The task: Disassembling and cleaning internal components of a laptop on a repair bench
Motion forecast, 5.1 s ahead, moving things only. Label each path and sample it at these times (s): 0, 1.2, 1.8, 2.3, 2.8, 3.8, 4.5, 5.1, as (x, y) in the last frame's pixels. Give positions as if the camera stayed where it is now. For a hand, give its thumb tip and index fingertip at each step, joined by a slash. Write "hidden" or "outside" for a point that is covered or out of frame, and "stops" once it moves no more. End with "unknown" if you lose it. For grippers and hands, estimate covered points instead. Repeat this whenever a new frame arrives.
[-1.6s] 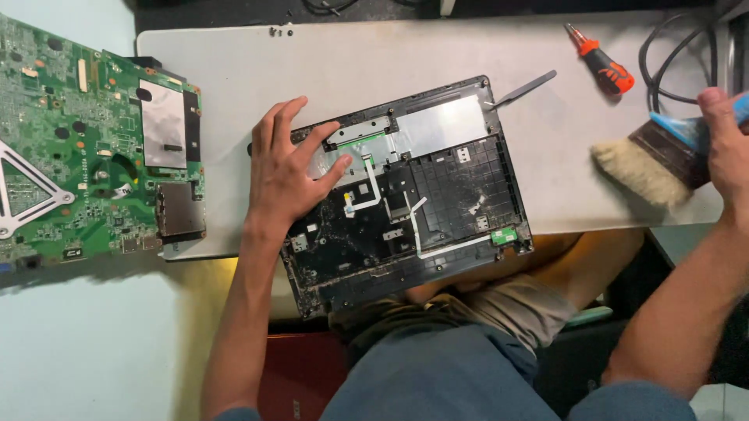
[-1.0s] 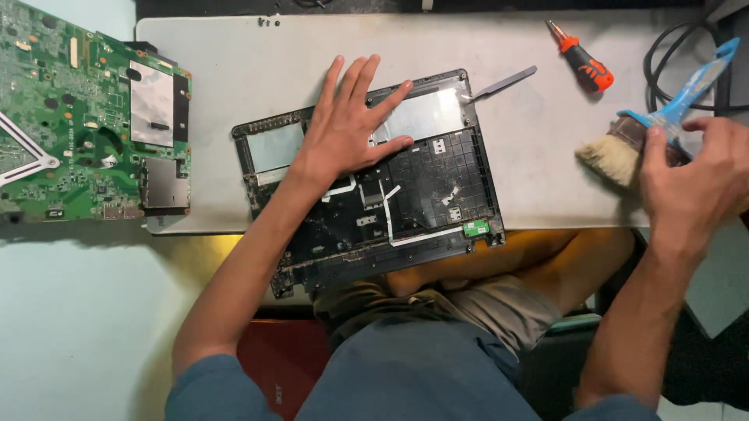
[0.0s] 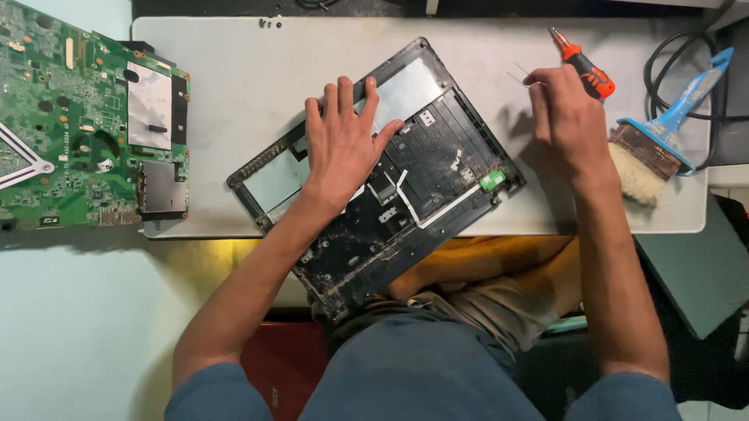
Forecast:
black laptop palmrest casing: (377, 178) (463, 178) (466, 148) (461, 138) (462, 147) (463, 148) (465, 148) (470, 150)
black curved tweezers: (523, 77) (483, 94) (405, 75) (398, 92) (398, 96) (399, 95) stops
left hand: (399, 120)/(369, 80) (373, 76)/(375, 68) (377, 69)/(387, 58) (384, 67)/(384, 61) (390, 74)/(380, 66) stops
right hand: (535, 88)/(531, 82) (486, 100)/(486, 91) (406, 74)/(412, 72) (390, 89)/(405, 91) (387, 93)/(402, 100) (390, 96)/(405, 102) (392, 93)/(402, 98) (396, 83)/(410, 98)

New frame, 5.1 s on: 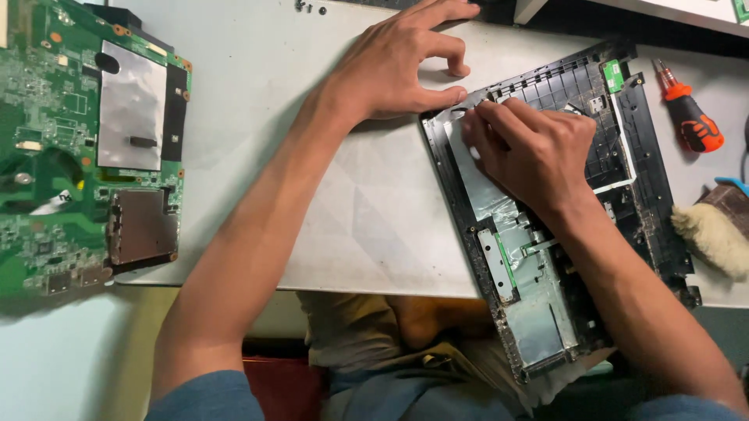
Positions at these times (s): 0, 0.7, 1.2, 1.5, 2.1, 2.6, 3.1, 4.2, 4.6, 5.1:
black curved tweezers: (460, 110) (459, 114) (458, 115) (469, 103) (458, 117) (462, 116) (468, 107) (469, 114) (478, 101) (508, 105)
right hand: (471, 108)/(485, 128) (464, 119)/(478, 127) (462, 121)/(477, 132) (475, 110)/(488, 122) (463, 126)/(477, 136) (463, 124)/(475, 134) (466, 119)/(482, 125) (465, 128)/(477, 135) (490, 119)/(497, 123) (509, 118)/(516, 99)

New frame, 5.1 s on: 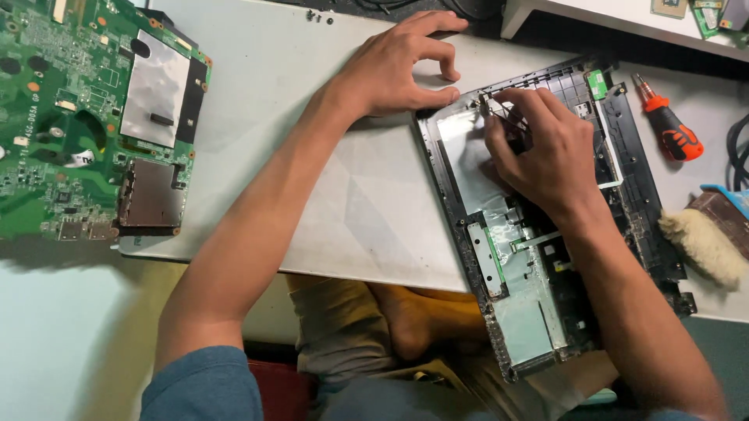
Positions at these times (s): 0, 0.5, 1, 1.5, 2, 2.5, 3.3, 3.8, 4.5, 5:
black laptop palmrest casing: (550, 214) (543, 227) (487, 218) (482, 212) (479, 219) stops
black curved tweezers: (496, 111) (530, 122) (562, 132) (595, 142) stops
orange and black stubby screwdriver: (669, 124) (669, 124) (669, 124) (669, 124) (652, 106) (621, 112) (568, 122) (540, 142) (558, 135) hidden
left hand: (454, 93)/(444, 85) (443, 91)/(468, 85) (465, 72)/(493, 43) (469, 138)/(494, 104) (470, 136)/(492, 103) (472, 130)/(495, 101) (536, 134)/(543, 107) (555, 152)/(546, 149) (548, 131)/(533, 128) (544, 139)/(525, 137)
right hand: (493, 117)/(499, 100) (494, 108)/(492, 101) (384, 230)/(404, 210) (635, 92)/(648, 101) (642, 82)/(643, 85) (644, 79)/(639, 90) (572, 118)/(571, 115) (537, 138)/(551, 155) (547, 127)/(571, 148) (537, 139)/(552, 147)

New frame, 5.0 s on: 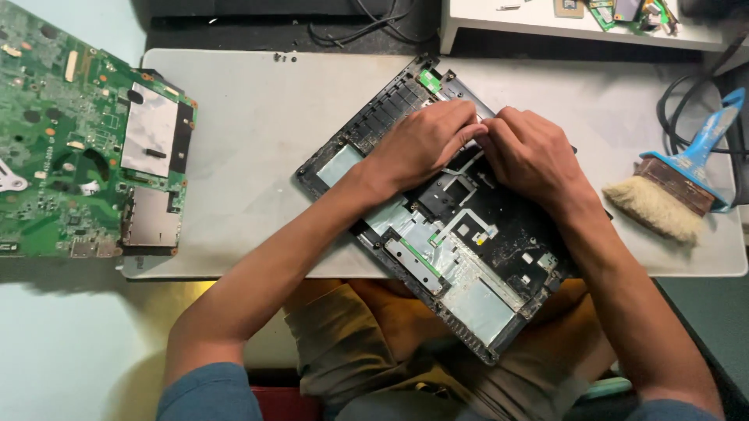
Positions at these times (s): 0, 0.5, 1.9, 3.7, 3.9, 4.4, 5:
orange and black stubby screwdriver: hidden hidden (435, 37) (442, 8) (451, 14) (486, 10) (474, 17)
left hand: (482, 132)/(467, 134) (451, 101)/(442, 103) (429, 123)/(413, 82) (430, 121)/(417, 73) (431, 121)/(416, 73) (429, 117)/(428, 80) (427, 93)/(425, 70)
right hand: (478, 133)/(493, 139) (497, 120)/(513, 122) (462, 77)/(459, 75) (448, 19)/(471, 30) (448, 46)/(464, 37) (440, 54)/(462, 37) (448, 73)/(453, 33)

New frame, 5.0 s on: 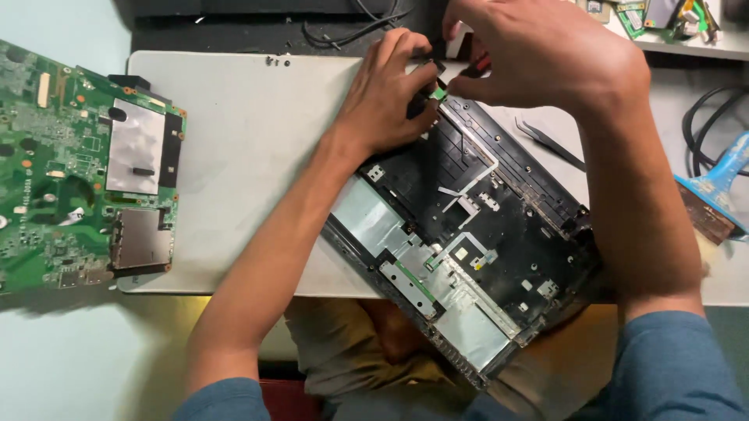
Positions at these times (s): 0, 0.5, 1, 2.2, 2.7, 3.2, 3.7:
orange and black stubby screwdriver: (476, 61) (470, 53) (474, 51) (473, 44) (475, 38) (476, 33) (467, 42)
tiny screw: hidden hidden hidden (448, 91) (435, 69) hidden hidden
left hand: (430, 104)/(429, 79) (430, 102)/(431, 75) (431, 105)/(430, 79) (423, 101)/(433, 82) (445, 76)/(431, 76) (330, 60)/(327, 64) (342, 56)/(344, 52)
right hand: (453, 88)/(461, 43) (445, 60)/(473, 41) (457, 64)/(467, 37) (470, 63)/(461, 42) unknown

